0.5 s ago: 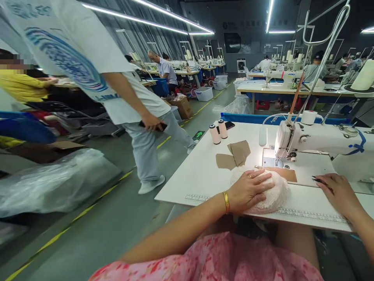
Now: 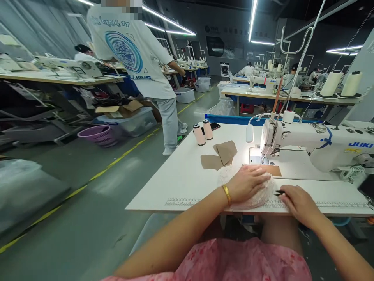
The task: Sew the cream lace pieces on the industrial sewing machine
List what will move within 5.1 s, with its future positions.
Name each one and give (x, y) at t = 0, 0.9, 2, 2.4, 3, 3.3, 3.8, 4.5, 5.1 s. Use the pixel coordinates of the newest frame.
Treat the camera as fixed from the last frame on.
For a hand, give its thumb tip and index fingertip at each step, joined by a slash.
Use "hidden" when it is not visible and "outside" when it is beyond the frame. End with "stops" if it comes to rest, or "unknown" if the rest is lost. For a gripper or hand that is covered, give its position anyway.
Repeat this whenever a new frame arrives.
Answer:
red-handled thread snips: (286, 194) (277, 203) (269, 206) (264, 208) (264, 203) (266, 202) (263, 200) (262, 206) (283, 194)
left hand: (265, 183)/(271, 177) (266, 187)/(272, 179) (266, 187)/(271, 179) (267, 187)/(271, 179) stops
right hand: (282, 194)/(280, 192) (274, 200)/(277, 206) (275, 204)/(272, 211) (272, 204)/(267, 211) (267, 199)/(266, 207) (269, 197)/(268, 204) (263, 202)/(264, 208) (263, 205)/(267, 213) (280, 196)/(285, 202)

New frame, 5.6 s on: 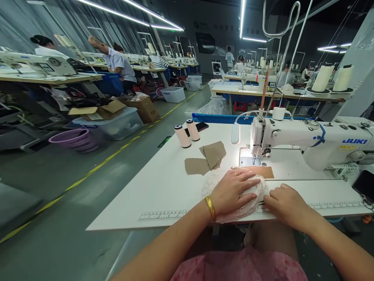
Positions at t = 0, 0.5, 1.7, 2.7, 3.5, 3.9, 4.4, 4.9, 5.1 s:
red-handled thread snips: (268, 204) (272, 202) (266, 220) (258, 212) (257, 213) (266, 206) (266, 208) (256, 209) (259, 206)
right hand: (268, 200)/(270, 207) (269, 201)/(274, 206) (265, 222)/(272, 226) (260, 207)/(260, 217) (258, 210)/(260, 219) (264, 205)/(270, 211) (265, 205)/(271, 213) (254, 209)/(260, 215) (257, 205)/(262, 210)

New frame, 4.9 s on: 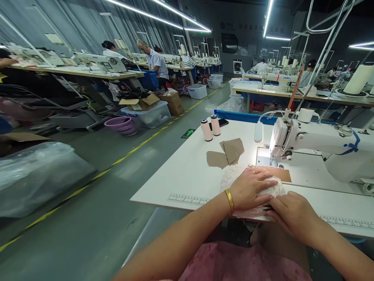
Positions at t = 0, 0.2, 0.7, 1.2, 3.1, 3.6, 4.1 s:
bundle of cream lace pieces: (254, 191) (254, 191) (254, 191) (254, 191) hidden hidden (250, 215)
red-handled thread snips: (272, 208) (275, 206) (300, 187) (305, 190) stops
folded brown cardboard piece: (231, 152) (231, 152) (231, 152) (226, 154) hidden hidden (244, 234)
left hand: (274, 197)/(279, 185) (275, 202)/(280, 185) (277, 200)/(278, 175) (233, 156)/(227, 147) unknown
right hand: (271, 208)/(276, 215) (274, 205)/(278, 211) (297, 192)/(296, 182) (280, 186)/(276, 179) unknown

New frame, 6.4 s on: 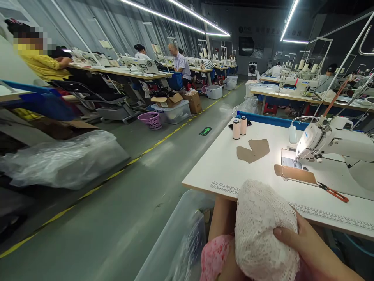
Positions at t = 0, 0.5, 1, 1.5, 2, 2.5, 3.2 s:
bundle of cream lace pieces: (266, 233) (292, 225) (300, 219) (301, 221) (302, 235) (287, 205) (276, 206)
brown cardboard piece: (245, 154) (245, 154) (253, 159) (264, 166) (284, 179) (261, 202) hidden
brown cardboard piece: (259, 148) (259, 148) (244, 165) (237, 174) (305, 205) (281, 217) (266, 231)
right hand: (276, 228)/(269, 202) (300, 210)/(288, 196) (311, 207)/(296, 194) (314, 211)/(296, 196) (307, 202)/(291, 198) unknown

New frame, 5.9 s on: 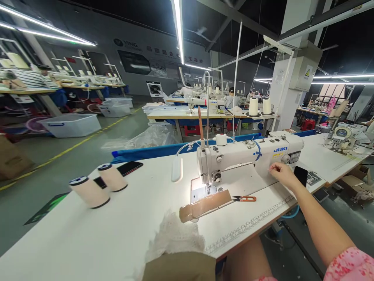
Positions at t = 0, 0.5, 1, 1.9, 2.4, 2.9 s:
bundle of cream lace pieces: hidden (185, 262) (143, 271) (177, 223) (66, 267) hidden
brown cardboard piece: hidden (183, 280) outside (181, 250) outside hidden
thin white string: hidden (220, 226) (201, 268) outside (136, 277) outside
right hand: (265, 169)/(268, 172) (225, 224)/(229, 223) (205, 266)/(215, 266) outside unknown

